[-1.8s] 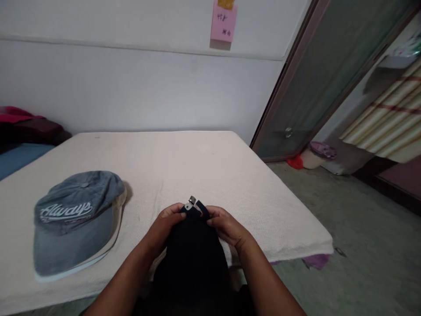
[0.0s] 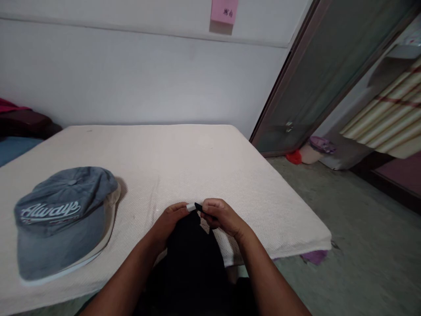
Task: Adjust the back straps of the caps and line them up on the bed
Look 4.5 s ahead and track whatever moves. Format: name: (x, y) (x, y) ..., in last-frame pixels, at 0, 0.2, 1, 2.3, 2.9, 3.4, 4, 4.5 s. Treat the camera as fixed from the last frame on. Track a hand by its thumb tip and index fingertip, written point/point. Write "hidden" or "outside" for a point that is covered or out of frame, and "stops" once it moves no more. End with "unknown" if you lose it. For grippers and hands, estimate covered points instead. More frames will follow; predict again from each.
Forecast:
navy baseball cap: (195, 255) (196, 257) (198, 264) (199, 264) (198, 264) stops
left hand: (193, 209)/(195, 213) (195, 211)/(197, 214) (200, 217)/(200, 223) (201, 218)/(200, 218) (201, 220)/(207, 219) (195, 213)/(200, 216) (201, 224)/(203, 225) (200, 221)/(203, 223)
right hand: (203, 207)/(204, 215) (203, 207)/(205, 216) (205, 214)/(208, 221) (205, 213)/(206, 216) (202, 209)/(195, 211) (208, 215)/(202, 210) (203, 217)/(198, 214) (207, 213)/(201, 216)

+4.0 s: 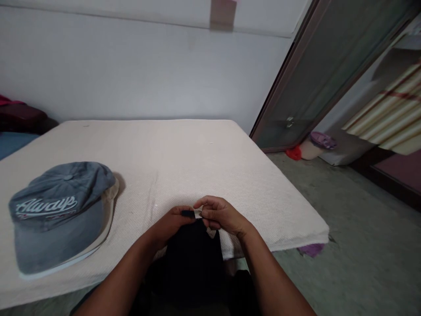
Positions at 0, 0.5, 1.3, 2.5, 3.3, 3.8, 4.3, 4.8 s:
left hand: (199, 219)/(201, 219) (197, 215)/(201, 217) (199, 210)/(202, 219) (191, 203)/(195, 210) (192, 205)/(189, 212) (196, 208)/(193, 214) (198, 210)/(195, 216) (196, 210)/(196, 218)
right hand: (201, 212)/(196, 209) (205, 208)/(200, 211) (198, 212)/(197, 212) (192, 214)/(190, 206) (196, 205)/(195, 201) (199, 210)/(196, 210) (201, 207)/(195, 209) (199, 206)/(194, 210)

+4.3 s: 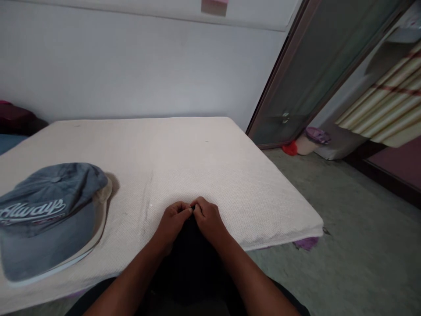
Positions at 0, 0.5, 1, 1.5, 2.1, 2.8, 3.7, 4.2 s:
navy baseball cap: (193, 255) (192, 254) (192, 254) (192, 257) (191, 258) (193, 255) (192, 255) (178, 243)
left hand: (193, 209)/(190, 215) (191, 209)/(191, 217) (191, 216)/(189, 223) (185, 218)/(183, 222) (190, 212)/(183, 218) (182, 205)/(185, 208) (188, 217)/(189, 217) (158, 189)/(162, 193)
right hand: (196, 206)/(190, 208) (194, 205)/(189, 209) (199, 204)/(194, 206) (195, 210)/(193, 209) (189, 213)/(189, 213) (197, 210)/(198, 213) (198, 201)/(201, 204) (197, 223)/(190, 217)

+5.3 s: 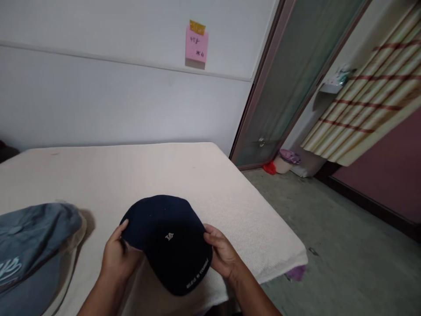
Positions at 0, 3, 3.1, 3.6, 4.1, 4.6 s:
navy baseball cap: (168, 239) (226, 172) stops
grey-blue "Always" cap: (32, 253) (167, 275) (182, 269) (164, 274) (138, 307) (151, 312)
left hand: (133, 222)/(137, 214) (138, 245)/(158, 258) (142, 236)/(163, 249) (140, 237)/(145, 237) (139, 257)/(141, 268) (158, 256)/(159, 263)
right hand: (202, 240)/(195, 230) (193, 234)/(188, 225) (197, 232)/(193, 222) (201, 240)/(190, 230) (159, 235)/(153, 241) (155, 250)/(159, 250)

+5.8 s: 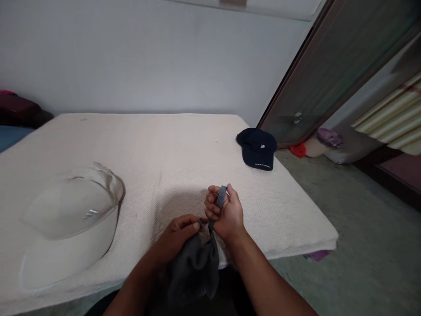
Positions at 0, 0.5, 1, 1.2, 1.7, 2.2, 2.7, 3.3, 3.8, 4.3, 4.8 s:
left hand: (200, 224)/(203, 230) (196, 222)/(196, 231) (194, 220)/(195, 228) (192, 220)/(192, 229) (192, 220)/(192, 228) (189, 217)/(191, 220) (191, 219)/(193, 225) (194, 223)/(197, 229) (196, 225)/(200, 232) (194, 233)/(200, 232) (194, 228)/(198, 230)
right hand: (226, 184)/(212, 189) (213, 192)/(200, 192) (213, 199)/(199, 195) (211, 209)/(203, 195) (210, 206)/(207, 201) (204, 205)/(204, 207) (196, 212)/(198, 215) (197, 217)/(198, 222) (195, 219)/(191, 219) (197, 231)/(192, 228) (204, 210)/(204, 208)

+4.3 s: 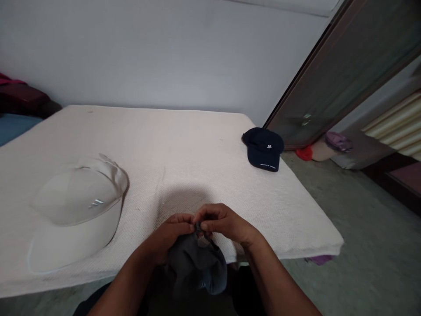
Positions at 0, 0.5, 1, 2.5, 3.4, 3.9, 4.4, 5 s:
left hand: (198, 228)/(204, 228) (198, 223)/(201, 225) (199, 219)/(197, 225) (202, 224)/(200, 230) (202, 222)/(197, 225) (199, 226)/(194, 226) (196, 221)/(194, 222) (193, 220)/(190, 222)
right hand: (202, 227)/(196, 223) (209, 205)/(209, 204) (203, 216)/(202, 215) (204, 220)/(201, 219) (201, 221)/(200, 218) (202, 231)/(196, 223) (203, 224)/(200, 220) (194, 227)/(195, 220)

